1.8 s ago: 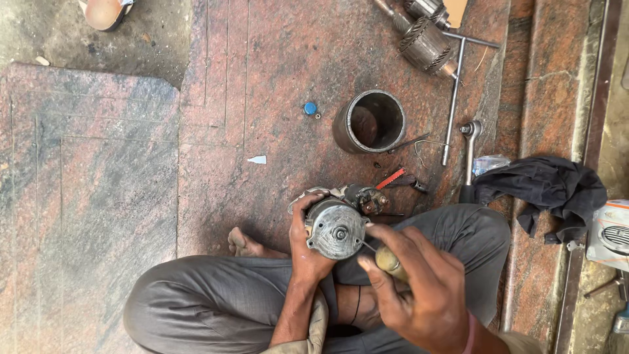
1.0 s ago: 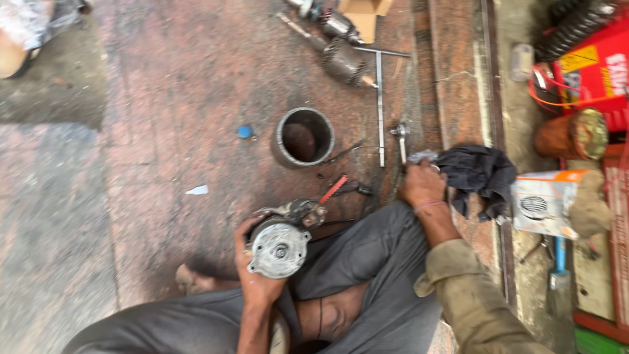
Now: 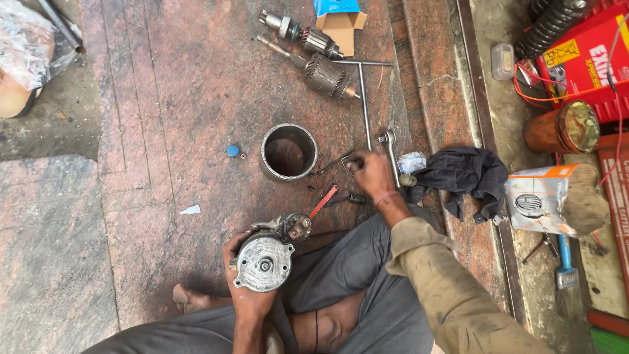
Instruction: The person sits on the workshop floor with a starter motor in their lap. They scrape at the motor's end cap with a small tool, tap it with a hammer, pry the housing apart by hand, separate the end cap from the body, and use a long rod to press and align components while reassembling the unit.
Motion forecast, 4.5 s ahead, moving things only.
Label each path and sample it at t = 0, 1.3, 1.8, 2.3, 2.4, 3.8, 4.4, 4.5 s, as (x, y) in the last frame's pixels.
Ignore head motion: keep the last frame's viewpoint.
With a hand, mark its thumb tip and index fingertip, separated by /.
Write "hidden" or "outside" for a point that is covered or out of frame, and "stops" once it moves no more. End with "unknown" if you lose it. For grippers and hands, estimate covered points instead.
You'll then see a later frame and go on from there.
left hand: (287, 262)/(245, 234) (296, 250)/(258, 227) (293, 245)/(258, 225) (296, 247)/(261, 225) (295, 246)/(261, 224) (295, 235)/(262, 216) (290, 238)/(275, 228) (289, 240)/(253, 217)
right hand: (340, 154)/(343, 147) (270, 244)/(263, 231) (275, 230)/(271, 214) (268, 253)/(268, 237) (269, 256)/(263, 240) (248, 247)/(251, 230) (250, 252)/(254, 238) (261, 261)/(249, 240)

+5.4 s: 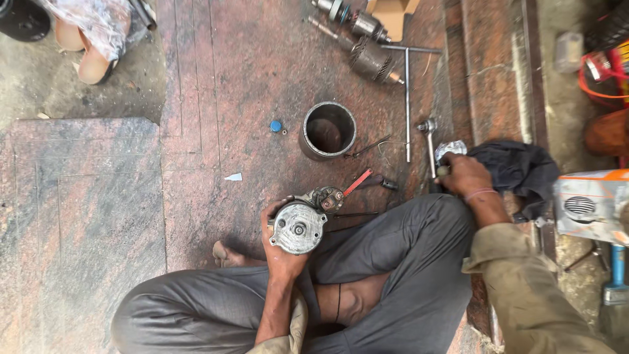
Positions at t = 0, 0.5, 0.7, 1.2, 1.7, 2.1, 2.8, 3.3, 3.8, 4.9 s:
starter motor with silver end cap: (299, 224) (299, 237) (302, 237) (307, 234) (308, 234) (302, 239) (299, 238) (305, 236) (306, 233) (306, 221)
thin screwdriver with olive handle: (443, 171) (398, 241) (371, 232) (392, 234) (418, 236) (438, 168) (403, 175) stops
small dark screw: hidden (355, 156) (355, 156) (355, 156) (355, 156) (355, 156) (354, 187) (353, 214) (320, 241) hidden
left hand: (319, 227)/(283, 201) (321, 237)/(286, 208) (323, 237)/(287, 209) (325, 236)/(290, 207) (326, 236)/(289, 208) (322, 237)/(287, 210) (322, 240)/(285, 210) (324, 237)/(289, 208) (330, 237)/(290, 207) (324, 228)/(288, 201)
right hand: (427, 179)/(436, 158) (379, 247)/(385, 238) (350, 241)/(356, 226) (330, 273)/(318, 244) (383, 236)/(391, 220) (436, 176)/(440, 163) (339, 150)/(345, 136) (358, 220)/(358, 215) (335, 252)/(323, 240) (313, 239)/(321, 231)

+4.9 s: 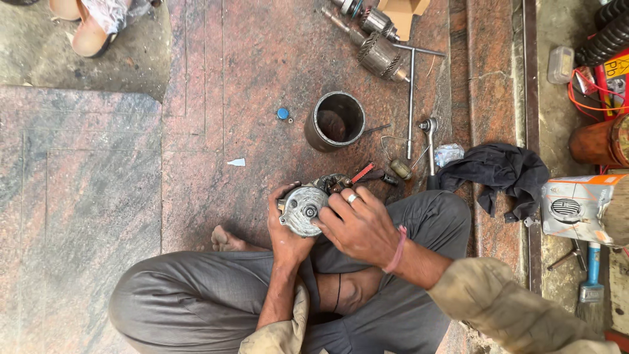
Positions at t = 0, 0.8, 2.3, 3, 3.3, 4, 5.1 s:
right hand: (317, 223)/(326, 215) (324, 231)/(329, 211) (323, 224)/(329, 208) (336, 227)/(328, 209) (328, 227)/(327, 210) (330, 227)/(330, 212) (406, 97)/(422, 95)

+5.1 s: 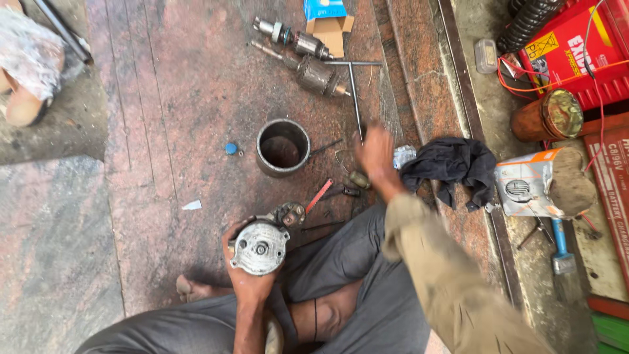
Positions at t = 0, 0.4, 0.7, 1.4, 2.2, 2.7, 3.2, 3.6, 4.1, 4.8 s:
steel T-handle socket wrench: (355, 100) (358, 81) (423, 98) (358, 249) (341, 281) (341, 250) (340, 289) (354, 262) (343, 255) (369, 292)
thin bent wire: (340, 156) (358, 198) (373, 231) (409, 312) hidden hidden hidden hidden hidden (415, 278)
right hand: (342, 115)/(357, 110) (354, 88)/(363, 90) (420, 101)/(415, 104) (408, 280)/(395, 260) (382, 297)/(359, 277) (385, 277)/(365, 251) (395, 301)/(369, 283) (388, 279)/(372, 258) (381, 280)/(365, 257) (385, 296)/(367, 276)

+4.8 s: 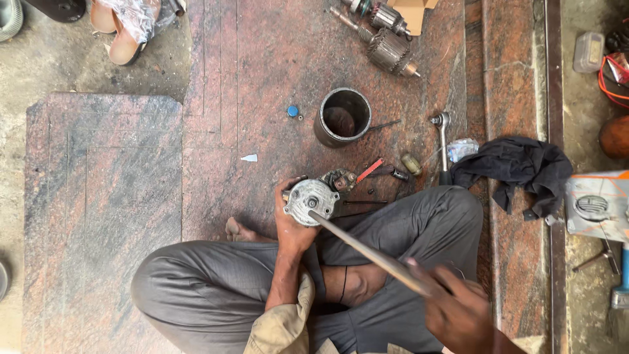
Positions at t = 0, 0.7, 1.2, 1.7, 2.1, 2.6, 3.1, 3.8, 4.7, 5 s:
starter motor with silver end cap: (313, 200) (308, 198) (308, 200) (318, 199) (333, 198) (331, 196) (328, 193) (319, 210) (291, 205) (301, 203)
steel T-handle socket wrench: (403, 272) (377, 212) (380, 224) (389, 74) (350, 88) stops
black cloth rag: (517, 168) (517, 168) (517, 168) (517, 168) (517, 168) (517, 168) (517, 168) (517, 168) (529, 174) (499, 167)
left hand: (330, 210)/(296, 178) (327, 214)/(295, 176) (326, 214)/(296, 179) (336, 206)/(302, 180) (333, 210)/(301, 185) (292, 198)/(264, 177) (314, 220)/(282, 193) (330, 217)/(306, 187) (312, 220)/(286, 183) (318, 214)/(292, 180)
right hand: (421, 278)/(407, 255) (424, 253)/(411, 225) (427, 262)/(414, 236) (404, 90)/(399, 67) (210, 14)/(203, 3) (131, 23)/(125, 21) unknown

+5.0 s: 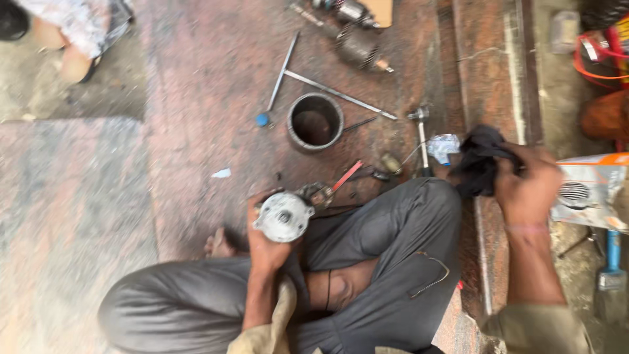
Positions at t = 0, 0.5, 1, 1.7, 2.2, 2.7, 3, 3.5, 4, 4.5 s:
starter motor with silver end cap: (284, 214) (285, 215) (293, 207) (299, 210) (310, 208) (310, 212) (305, 221) (304, 229) (310, 226) (310, 225)
black cloth rag: (486, 160) (296, 162) (316, 161) (302, 168) (398, 161) (423, 160) stops
left hand: (303, 225)/(273, 192) (308, 219)/(276, 191) (310, 213)/(280, 186) (311, 216)/(283, 189) (318, 214)/(287, 189) (320, 218)/(286, 193) (321, 224)/(292, 197) (319, 230)/(292, 201) (324, 230)/(300, 202) (326, 228)/(301, 199)
right hand: (498, 156)/(499, 140) (306, 226)/(283, 211) (305, 194)/(316, 178) (308, 230)/(294, 208) (469, 121)/(476, 122) (392, 199)/(404, 149) (303, 258)/(286, 193) (302, 257)/(287, 201) (313, 252)/(296, 204) (315, 251)/(297, 203)

